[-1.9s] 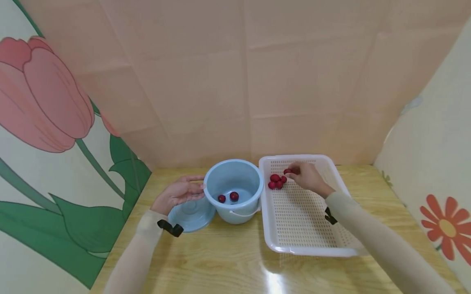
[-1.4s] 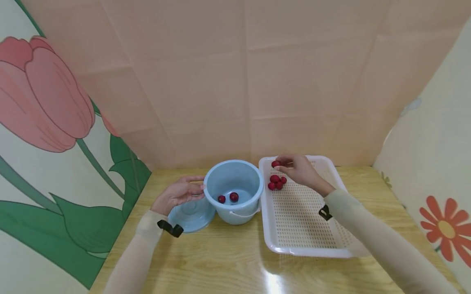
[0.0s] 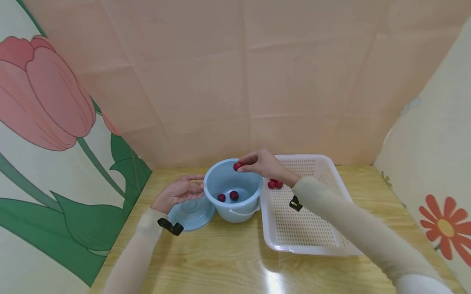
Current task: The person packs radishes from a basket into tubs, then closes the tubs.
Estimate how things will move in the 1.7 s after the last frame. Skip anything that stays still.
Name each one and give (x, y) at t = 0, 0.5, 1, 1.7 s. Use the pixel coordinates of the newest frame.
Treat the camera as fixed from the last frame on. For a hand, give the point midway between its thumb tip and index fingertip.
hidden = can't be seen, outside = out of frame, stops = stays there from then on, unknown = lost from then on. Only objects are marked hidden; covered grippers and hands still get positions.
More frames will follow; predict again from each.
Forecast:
small red radish: (238, 167) (229, 166) (241, 195) (241, 195)
right hand: (247, 167) (236, 167) (236, 169) (275, 162)

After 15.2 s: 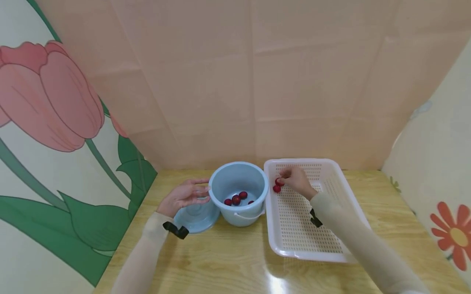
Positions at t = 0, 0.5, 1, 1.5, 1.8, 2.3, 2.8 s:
larger red radish: (280, 181) (279, 181) (280, 181) (284, 180) (284, 176) (283, 172) (276, 166)
right hand: (288, 177) (289, 181) (289, 182) (292, 183) (292, 178) (292, 172) (286, 166)

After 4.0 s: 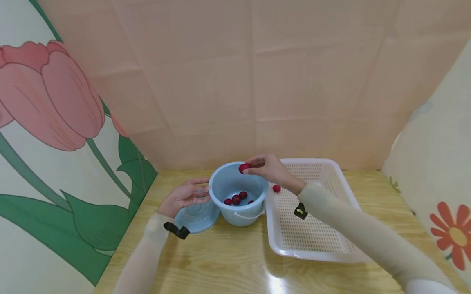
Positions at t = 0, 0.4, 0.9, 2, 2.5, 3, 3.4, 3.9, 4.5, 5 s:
larger red radish: (244, 168) (238, 170) (232, 172) (230, 204) stops
right hand: (253, 168) (247, 170) (241, 172) (274, 162) (288, 176) (288, 183) (286, 187) (284, 188) (285, 191) (287, 187)

